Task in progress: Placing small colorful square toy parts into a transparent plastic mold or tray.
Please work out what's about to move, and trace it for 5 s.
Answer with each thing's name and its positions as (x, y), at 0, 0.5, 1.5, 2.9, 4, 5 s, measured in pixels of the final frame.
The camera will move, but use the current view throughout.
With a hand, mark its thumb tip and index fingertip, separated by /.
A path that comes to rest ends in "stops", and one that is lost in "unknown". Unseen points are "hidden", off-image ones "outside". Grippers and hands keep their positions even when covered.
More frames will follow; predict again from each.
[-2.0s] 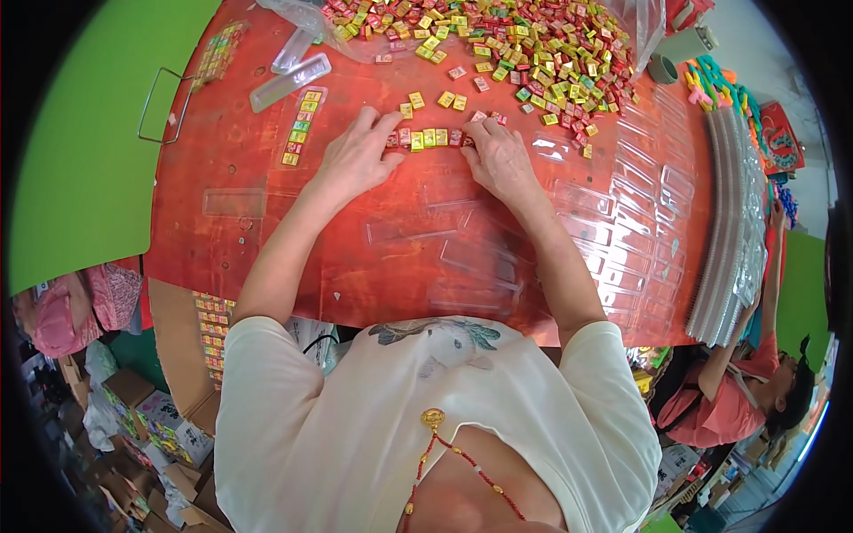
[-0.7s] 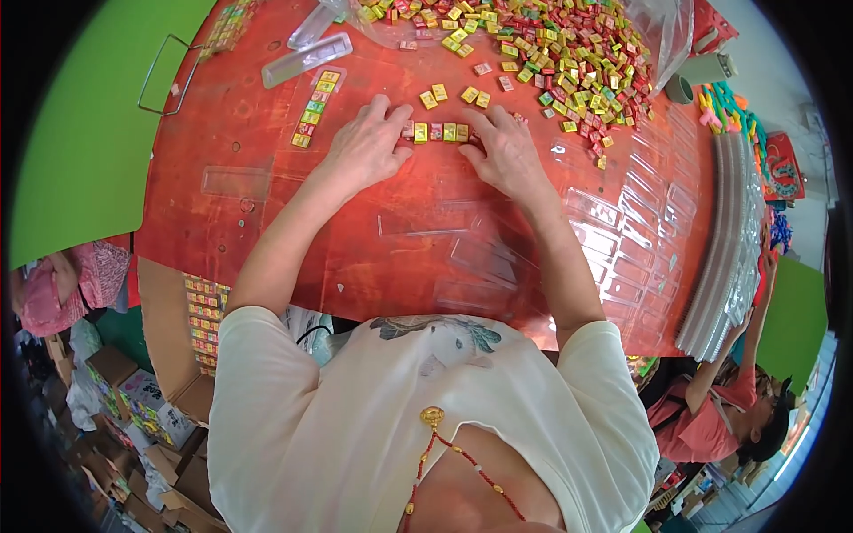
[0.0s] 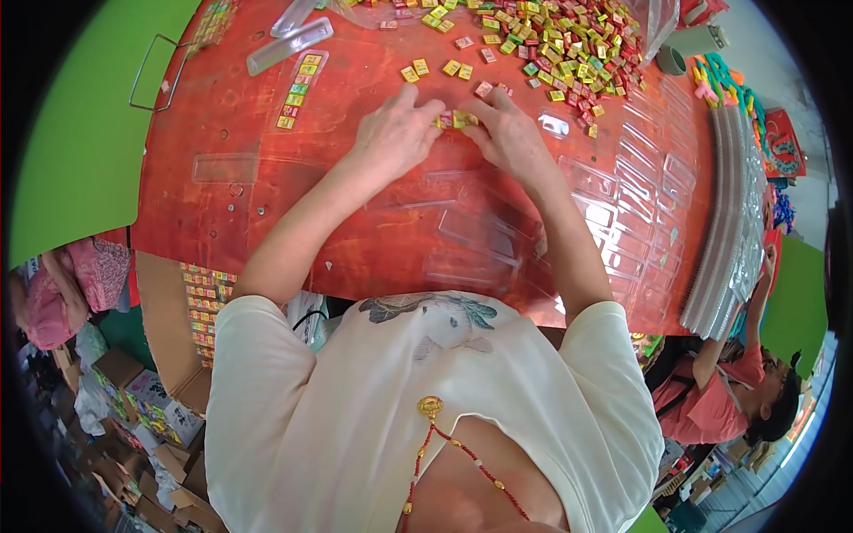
clear plastic tray: (453, 175) (463, 163) (428, 129) (346, 112) (321, 106) (321, 106)
clear plastic tray: (411, 196) (411, 196) (411, 196) (383, 176) (481, 154) (481, 154)
row of red and yellow tiles: (448, 120) (468, 162) (431, 128) (346, 111) (321, 106) (321, 106)
left hand: (435, 132)/(440, 109) (446, 164)/(448, 124) (413, 149)/(405, 96) (366, 117)/(365, 87) (436, 118)/(438, 101) (437, 131)/(430, 112)
right hand: (469, 129)/(464, 109) (508, 162)/(508, 138) (471, 141)/(462, 120) (432, 178)/(421, 159) (469, 108)/(479, 101) (471, 100)/(479, 100)

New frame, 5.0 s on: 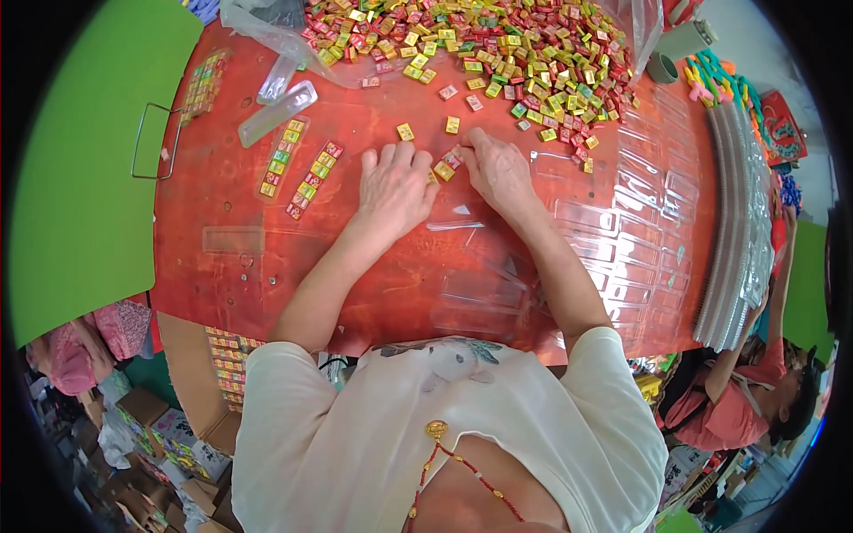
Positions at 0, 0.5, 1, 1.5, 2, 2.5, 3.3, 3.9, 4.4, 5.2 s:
left hand: (431, 186)/(422, 168) (408, 144)/(403, 121) (442, 105)/(436, 98) (413, 191)/(399, 187) (507, 116)/(499, 101) (490, 95)/(478, 85) (406, 199)/(396, 154) (425, 181)/(416, 154) (399, 194)/(391, 151) (416, 174)/(425, 155)
right hand: (462, 150)/(470, 148) (466, 127)/(468, 117) (472, 95)/(478, 87) (490, 147)/(494, 140) (536, 130)/(539, 124) (541, 131)/(534, 117) (472, 160)/(457, 127) (453, 168)/(453, 135) (474, 174)/(468, 139) (458, 164)/(451, 147)

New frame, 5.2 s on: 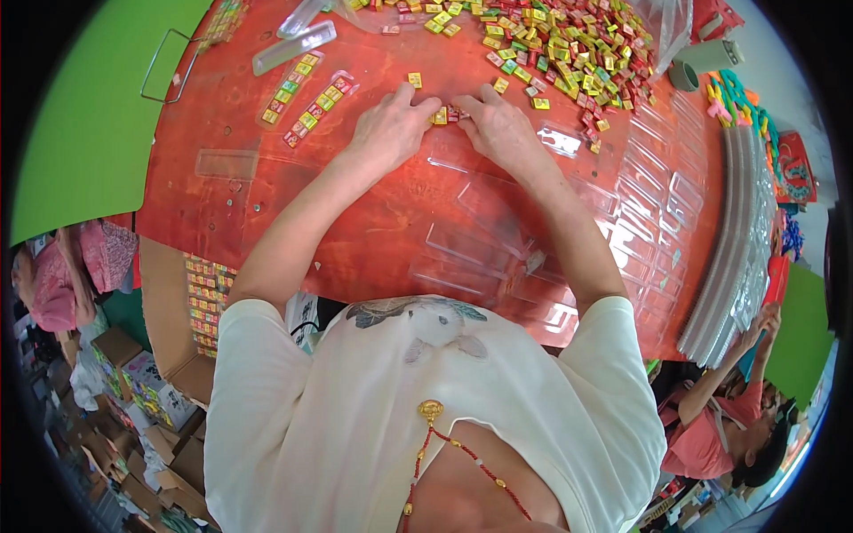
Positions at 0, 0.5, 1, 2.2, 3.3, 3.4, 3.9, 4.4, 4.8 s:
clear tray filled with colorful tiles: (289, 88) (289, 88) (289, 88) (289, 88) (273, 87) (268, 92) (192, 97) (178, 86) (185, 88)
clear plastic tray: (319, 109) (319, 109) (319, 109) (319, 109) (288, 86) (284, 89) (202, 97) (185, 91) (190, 93)
clear plastic tray: (467, 159) (490, 167) (476, 155) (394, 131) (301, 79) (295, 82) (208, 91) hidden hidden
clear plastic tray: (496, 213) (496, 213) (496, 213) (496, 213) (496, 213) (496, 213) (496, 213) (496, 213) (479, 191)
row of red, pink and yellow tiles: (441, 116) (484, 160) (476, 153) (406, 127) hidden hidden hidden hidden hidden
left hand: (421, 125)/(433, 107) (461, 163)/(483, 136) (467, 179)/(477, 126) (401, 143)/(418, 114) (300, 100)/(311, 59) (294, 103)/(305, 60) (216, 103)/(206, 74) (203, 79)/(182, 60) (403, 188)/(427, 148)
right hand: (465, 122)/(460, 104) (507, 174)/(512, 142) (505, 162)/(505, 144) (455, 138)/(449, 118) (488, 139)/(482, 119) (489, 139)/(484, 120) (494, 139)/(488, 120) (512, 163)/(514, 141) (491, 210)/(486, 193)

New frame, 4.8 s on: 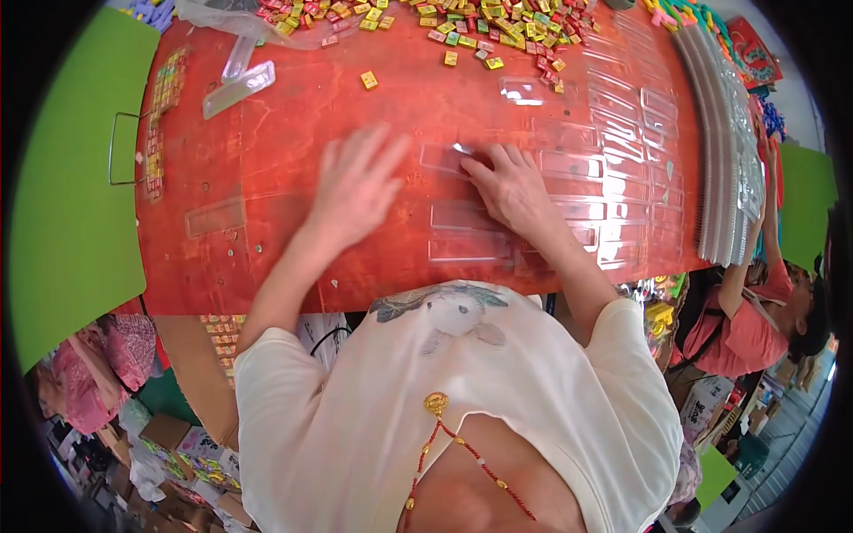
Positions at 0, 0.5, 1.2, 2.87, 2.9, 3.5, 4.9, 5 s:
clear plastic tray: (462, 164) (432, 121) (422, 146) stops
left hand: (390, 184)/(401, 139) (414, 191)/(411, 149) (374, 81)/(385, 54) (358, 132)/(347, 116) (360, 132)/(347, 117) (373, 131)/(364, 108) (373, 137)/(363, 114) (374, 138)/(361, 117)
right hand: (481, 178)/(470, 164) (449, 112)/(442, 100) (415, 80)/(407, 48) (380, 117)/(376, 98) (380, 118)/(377, 98) (394, 120)/(388, 100) (394, 127)/(403, 109) (389, 124)/(398, 106)

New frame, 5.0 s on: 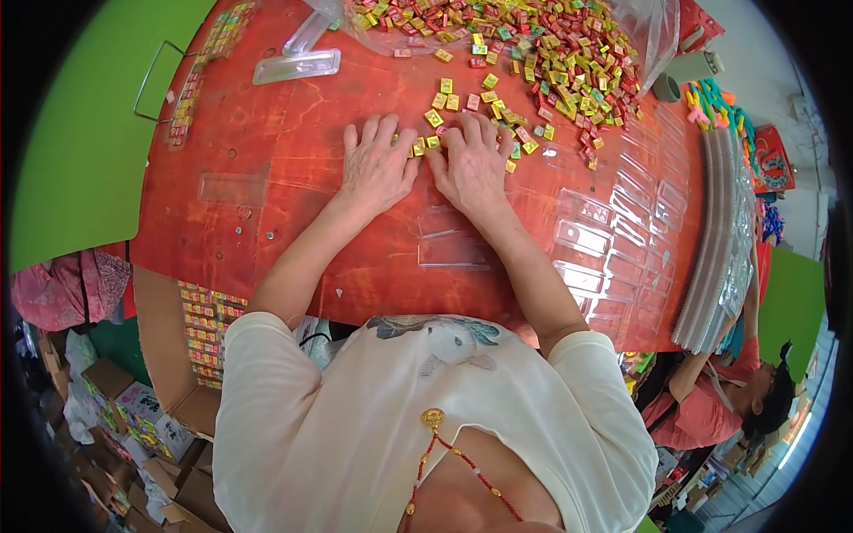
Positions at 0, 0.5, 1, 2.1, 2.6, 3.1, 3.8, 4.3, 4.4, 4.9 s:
row of yellow, green and red tiles: (420, 147) (425, 144) (415, 147) (417, 145) (414, 147) (417, 146) (384, 160) (409, 148) (409, 147) (415, 145)
left hand: (414, 161)/(409, 136) (424, 157)/(417, 129) (405, 161)/(396, 124) (401, 166)/(393, 134) (401, 167)/(390, 134) (398, 164)/(394, 140) (367, 175)/(361, 151) (377, 171)/(373, 153) (376, 171)/(373, 146) (405, 166)/(397, 133)
right hand: (435, 152)/(449, 138) (445, 150)/(457, 136) (463, 142)/(469, 129) (481, 166)/(481, 150) (515, 140)/(522, 129) (507, 132)/(519, 122) (412, 164)/(405, 136) (509, 171)/(512, 143) (514, 177)/(517, 151) (446, 153)/(435, 126)

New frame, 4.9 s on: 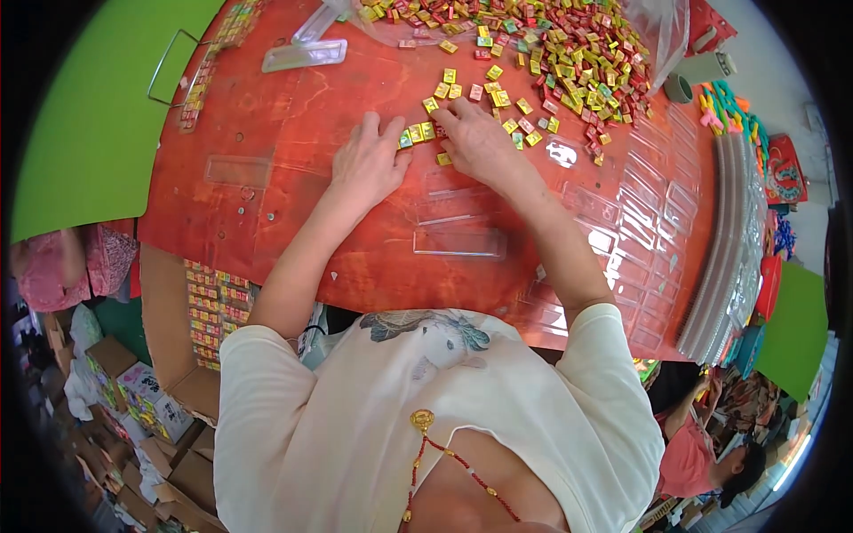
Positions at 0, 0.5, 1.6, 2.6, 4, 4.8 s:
clear plastic tray: (460, 181) (460, 181) (470, 183) (478, 168) (449, 169) (449, 169)
row of yellow, green and red tiles: (417, 133) (425, 133) (464, 177) (478, 168) (444, 168) (445, 167)
left hand: (406, 154)/(399, 121) (412, 146)/(413, 126) (459, 202)/(451, 146) (444, 185)/(446, 140) (425, 192)/(432, 173) (429, 189)/(433, 175)
right hand: (448, 143)/(438, 116) (448, 141)/(436, 123) (473, 187)/(474, 166) (528, 169)/(531, 157) (443, 166)/(459, 164) (447, 169)/(458, 165)

